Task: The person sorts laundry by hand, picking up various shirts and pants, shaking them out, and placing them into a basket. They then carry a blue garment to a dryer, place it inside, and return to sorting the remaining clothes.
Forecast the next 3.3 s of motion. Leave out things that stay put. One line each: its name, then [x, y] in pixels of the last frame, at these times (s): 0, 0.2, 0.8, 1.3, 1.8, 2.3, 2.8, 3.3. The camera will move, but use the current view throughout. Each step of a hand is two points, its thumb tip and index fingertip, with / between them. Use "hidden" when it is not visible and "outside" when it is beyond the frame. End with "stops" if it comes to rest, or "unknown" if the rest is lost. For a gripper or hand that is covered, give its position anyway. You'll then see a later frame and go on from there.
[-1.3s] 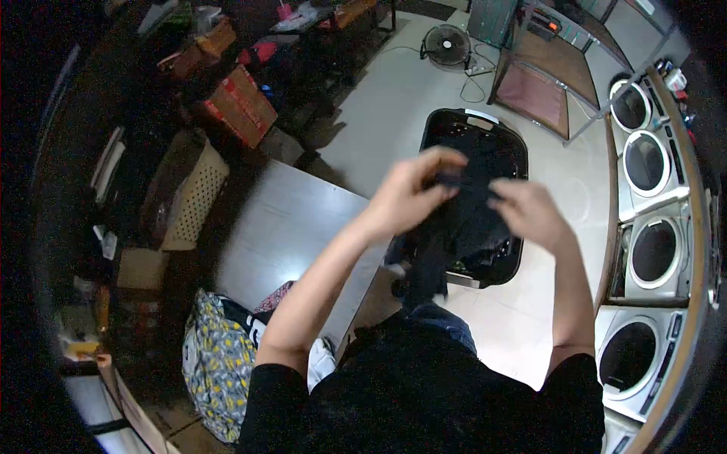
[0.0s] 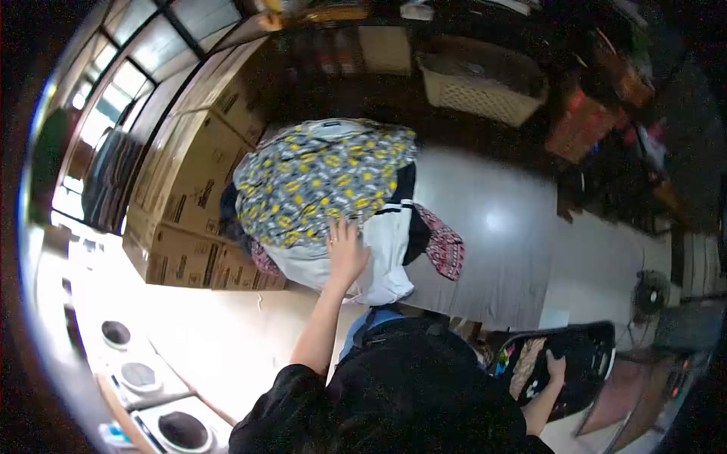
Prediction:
black garment: [568, 354] [557, 364] [557, 364] [557, 364] hidden hidden hidden hidden
gray and yellow patterned garment: [324, 182] [318, 183] [379, 221] [416, 246] [396, 237] [353, 285] [206, 244] hidden
left hand: [367, 250]/[356, 223] [340, 241]/[323, 220] [431, 295]/[431, 291] [366, 215]/[361, 210] [399, 271]/[406, 265] [318, 254]/[319, 244] [158, 294]/[140, 289] unknown
right hand: [550, 350]/[564, 353] [567, 332]/[577, 335] [432, 230]/[425, 232] [491, 258]/[489, 261] [410, 238]/[420, 230] [324, 336]/[326, 331] [319, 128]/[308, 108] unknown

